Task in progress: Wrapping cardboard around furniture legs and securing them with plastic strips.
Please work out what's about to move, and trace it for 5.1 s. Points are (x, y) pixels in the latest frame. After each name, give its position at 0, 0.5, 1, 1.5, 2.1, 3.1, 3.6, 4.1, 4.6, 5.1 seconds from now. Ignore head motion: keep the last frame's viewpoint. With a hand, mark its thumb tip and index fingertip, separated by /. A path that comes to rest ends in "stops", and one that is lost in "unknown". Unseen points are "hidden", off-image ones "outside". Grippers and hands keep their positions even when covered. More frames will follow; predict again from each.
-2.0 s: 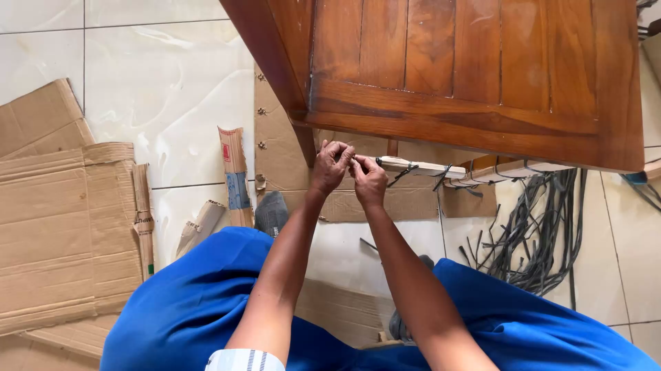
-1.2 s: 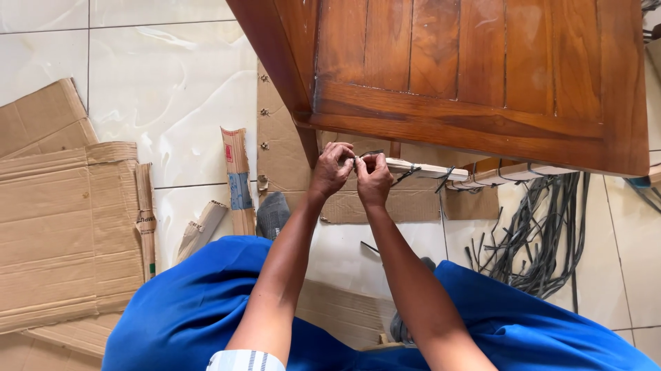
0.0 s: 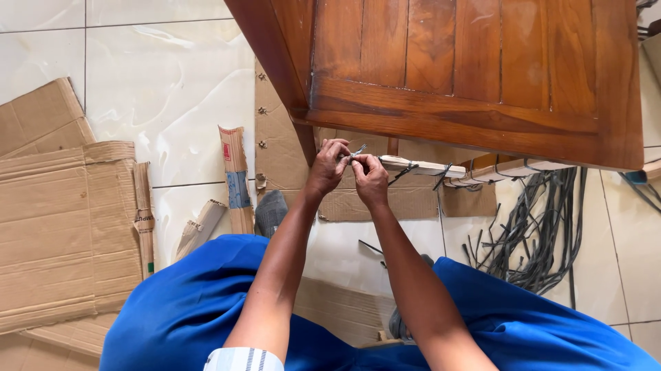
curved cardboard sleeve with red and blue label: (236, 179) (236, 179) (236, 179) (236, 179) (236, 179) (236, 179) (236, 179) (242, 195) (281, 162) (317, 194)
black plastic strip: (353, 155) (351, 158) (352, 158) (354, 166) (351, 170) (360, 204) stops
left hand: (350, 159)/(348, 156) (349, 162)/(352, 159) (347, 159)/(350, 159) (348, 156)/(351, 155) (345, 156)/(347, 155) (355, 228)/(356, 213) (354, 241)/(355, 228) (275, 236)/(270, 234) (291, 238)/(281, 227) (320, 252)/(320, 247)
right hand: (352, 164)/(352, 160) (353, 163)/(352, 160) (351, 164)/(351, 160) (354, 179)/(353, 180) (350, 189)/(350, 190) (370, 242)/(369, 239) (358, 247)/(356, 244) (350, 257)/(348, 257) (336, 233)/(334, 232) (323, 236)/(325, 199)

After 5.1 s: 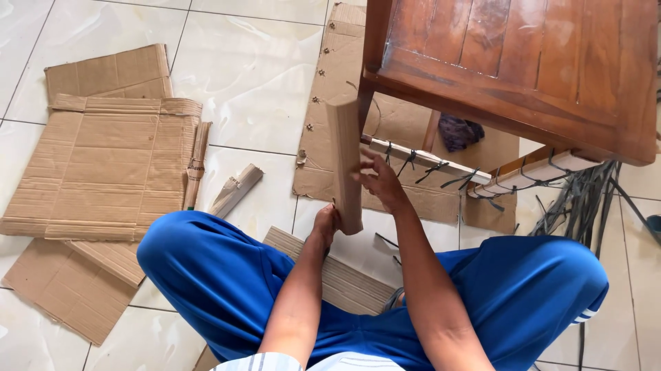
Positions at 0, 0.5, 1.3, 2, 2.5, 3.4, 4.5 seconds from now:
wooden chair: (501, 74) (501, 74) (501, 74) (501, 74) (501, 74) (443, 19) (471, 39)
curved cardboard sleeve with red and blue label: (346, 165) (353, 123) (351, 117) (341, 117) (340, 125) (314, 67) (406, 146)
flat cardboard mat with staples: (401, 124) (401, 124) (401, 124) (401, 124) (401, 124) (402, 81) (384, 123)
left hand: (338, 214)/(339, 209) (369, 146)/(345, 118) (368, 125)/(352, 92) (369, 112)/(352, 103) (362, 124)/(356, 110) (340, 69)/(342, 56) (422, 145)/(409, 125)
right hand: (353, 174)/(360, 150) (359, 147)/(358, 144) (352, 141)/(355, 142) (488, 141)/(487, 137) (589, 143)/(630, 141) (500, 75)/(528, 54) (626, 52)/(656, 25)

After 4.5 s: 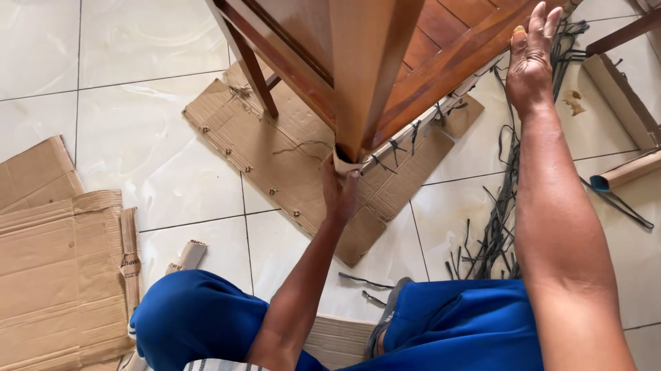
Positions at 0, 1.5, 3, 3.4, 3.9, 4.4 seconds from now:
wooden chair: (367, 62) (385, 117) stops
curved cardboard sleeve with red and blue label: (346, 168) (359, 208) (351, 211) (355, 217) (352, 226) (357, 213)
flat cardboard mat with staples: (315, 155) (327, 188) stops
left hand: (357, 171)/(340, 151) (389, 212)/(359, 192) (378, 214)/(357, 196) (381, 224)/(335, 192) (379, 224)/(334, 210) (385, 210)/(347, 190)
right hand: (520, 35)/(539, 3) (367, 228)/(367, 221) (354, 230)/(362, 216) (365, 237)/(386, 208) (423, 241)/(428, 240) (447, 265)/(447, 262)

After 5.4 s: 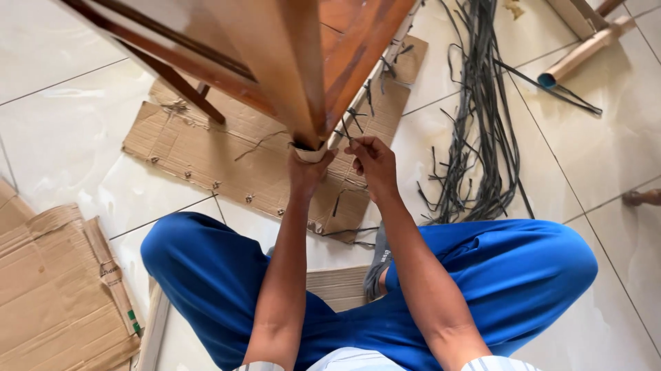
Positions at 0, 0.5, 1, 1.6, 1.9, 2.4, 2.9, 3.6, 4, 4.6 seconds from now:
black plastic strip: (347, 134) (336, 153) (331, 151) (281, 137) (283, 134) (291, 163) (300, 165) (307, 160) (304, 163) (301, 164)
left hand: (335, 155)/(315, 140) (333, 165)/(325, 145) (331, 163)/(318, 133) (293, 134)/(296, 124) (273, 135)/(278, 127) (293, 158)/(303, 159) (306, 164)/(316, 169) (314, 174)/(313, 178) (319, 178)/(315, 176) (301, 165)/(304, 162)
right hand: (353, 144)/(354, 144) (317, 159)/(325, 133) (306, 160)/(313, 143) (310, 157)/(308, 147) (309, 154)/(313, 150) (312, 155)/(337, 136) (311, 150)/(324, 140) (319, 158)/(316, 163) (309, 160)/(308, 162) (310, 160)/(311, 164)

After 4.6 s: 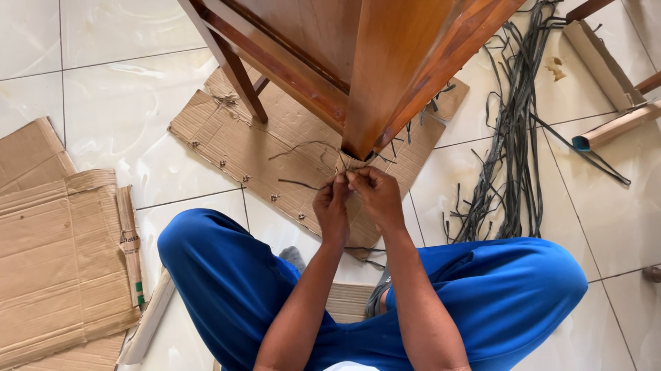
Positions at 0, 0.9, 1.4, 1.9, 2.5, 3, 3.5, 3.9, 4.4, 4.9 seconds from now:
black plastic strip: (339, 177) (342, 178) (346, 172) (351, 172) (350, 170) stops
left hand: (338, 178)/(341, 176) (355, 183)/(355, 183) (351, 178)/(352, 180) (345, 171)/(350, 169) (355, 170)/(351, 170) (352, 179)/(359, 172) (332, 168)/(329, 174) (330, 163)/(333, 177) (324, 153)/(334, 163) (321, 152)/(332, 160)
right hand: (349, 176)/(349, 179) (363, 179)/(356, 172) (366, 180)/(360, 176) (360, 180)/(358, 179) (359, 180)/(357, 182) (361, 180)/(359, 184) (372, 174)/(365, 170) (374, 169)/(370, 167) (368, 173)/(365, 174) (372, 171)/(367, 174)

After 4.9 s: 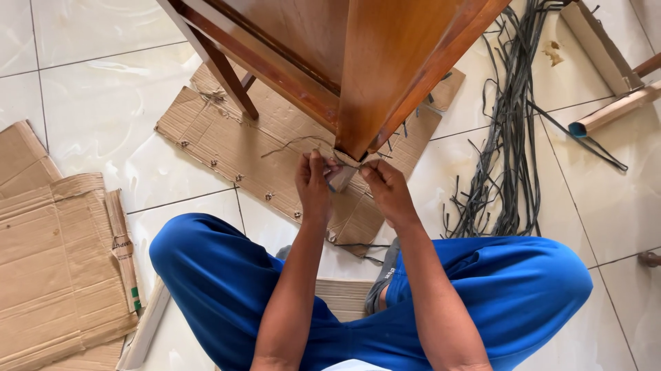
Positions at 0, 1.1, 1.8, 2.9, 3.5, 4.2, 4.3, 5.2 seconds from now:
left hand: (312, 151)/(324, 160) (341, 175)/(351, 166) (343, 170)/(349, 168) (343, 171)/(342, 165) (334, 165)/(336, 162) (343, 160)/(337, 157) stops
right hand: (365, 169)/(360, 172) (354, 174)/(348, 173) (356, 171)/(364, 172) (348, 179)/(346, 170) (355, 173)/(352, 169) (365, 170)/(368, 173) (363, 171)/(368, 175) (363, 177)/(363, 181)

